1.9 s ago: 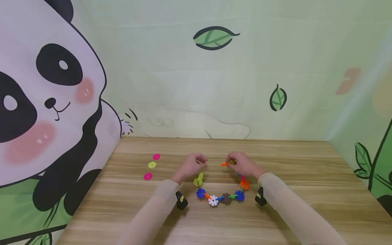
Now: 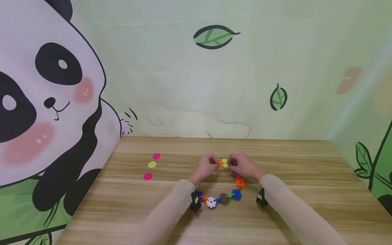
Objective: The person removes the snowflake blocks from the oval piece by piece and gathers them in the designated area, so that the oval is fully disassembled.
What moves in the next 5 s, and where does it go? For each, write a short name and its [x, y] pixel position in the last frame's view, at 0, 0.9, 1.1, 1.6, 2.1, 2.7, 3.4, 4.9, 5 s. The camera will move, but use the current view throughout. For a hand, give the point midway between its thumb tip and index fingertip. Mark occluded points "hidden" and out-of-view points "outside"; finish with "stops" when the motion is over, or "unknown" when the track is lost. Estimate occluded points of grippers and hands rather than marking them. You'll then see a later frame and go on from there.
orange snowflake block: [220, 164] [219, 162] [218, 163] [209, 160] [189, 159] [172, 159] [168, 162] [168, 158] [168, 158]
left hand: [215, 162] [216, 161] [215, 160] [208, 159] [190, 158] [175, 157] [169, 159] [168, 154] [168, 154]

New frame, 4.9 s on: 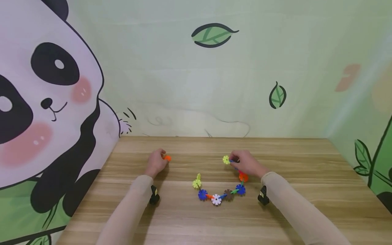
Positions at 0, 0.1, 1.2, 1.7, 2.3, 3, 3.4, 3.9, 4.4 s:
yellow-green snowflake block: [226, 160] [226, 160] [224, 160] [223, 161] [222, 161] [220, 161] stops
light blue snowflake block: [231, 161] [231, 161] [229, 162] [229, 161] [228, 162] [226, 161] [225, 162] stops
left hand: [167, 154] [168, 153] [206, 154] [215, 156] stops

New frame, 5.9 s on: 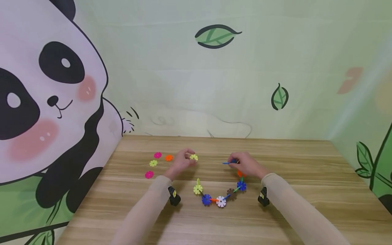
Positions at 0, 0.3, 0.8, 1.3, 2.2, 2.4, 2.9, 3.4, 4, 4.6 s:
yellow-green snowflake block: [194, 158] [188, 159] [176, 161] [170, 165] [166, 165] stops
left hand: [193, 155] [188, 157] [178, 159] [171, 162] [166, 163] [165, 163] [171, 157] [188, 156] [208, 159] [215, 161]

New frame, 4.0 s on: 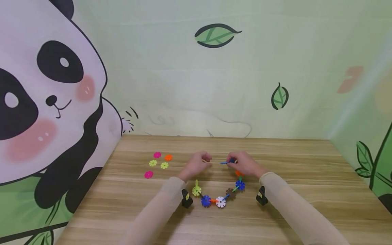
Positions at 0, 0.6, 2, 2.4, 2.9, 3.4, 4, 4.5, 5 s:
light blue snowflake block: [224, 163] [222, 163] [218, 163] [217, 162] [218, 160] [215, 160] [201, 160] [183, 167] [172, 172]
light blue snowflake block: [232, 161] [230, 161] [225, 162] [222, 162] [223, 161] [225, 160] stops
left hand: [208, 159] [215, 161] [214, 161] [216, 161] [216, 159] [213, 160] [201, 159] [184, 162] [173, 167]

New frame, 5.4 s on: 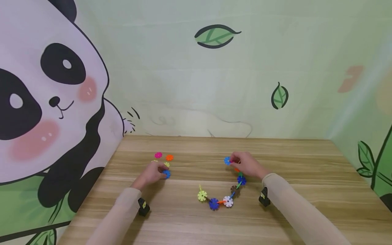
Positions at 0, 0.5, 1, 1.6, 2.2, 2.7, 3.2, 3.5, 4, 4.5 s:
light blue snowflake block: [228, 161] [228, 161] [227, 160] [225, 161] [223, 162] [220, 164] [219, 164] [218, 165] stops
left hand: [168, 170] [166, 168] [174, 161] [197, 156] [211, 155] [215, 159] stops
right hand: [225, 161] [225, 161] [225, 160] [224, 160] [222, 161] [219, 161] [220, 161] [219, 162] stops

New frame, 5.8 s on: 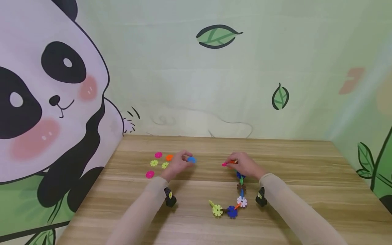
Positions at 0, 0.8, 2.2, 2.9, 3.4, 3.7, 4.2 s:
light blue snowflake block: [192, 160] [182, 160] [179, 158] stops
left hand: [192, 156] [183, 158] [178, 155] [186, 154] [199, 157] [207, 158] [216, 161]

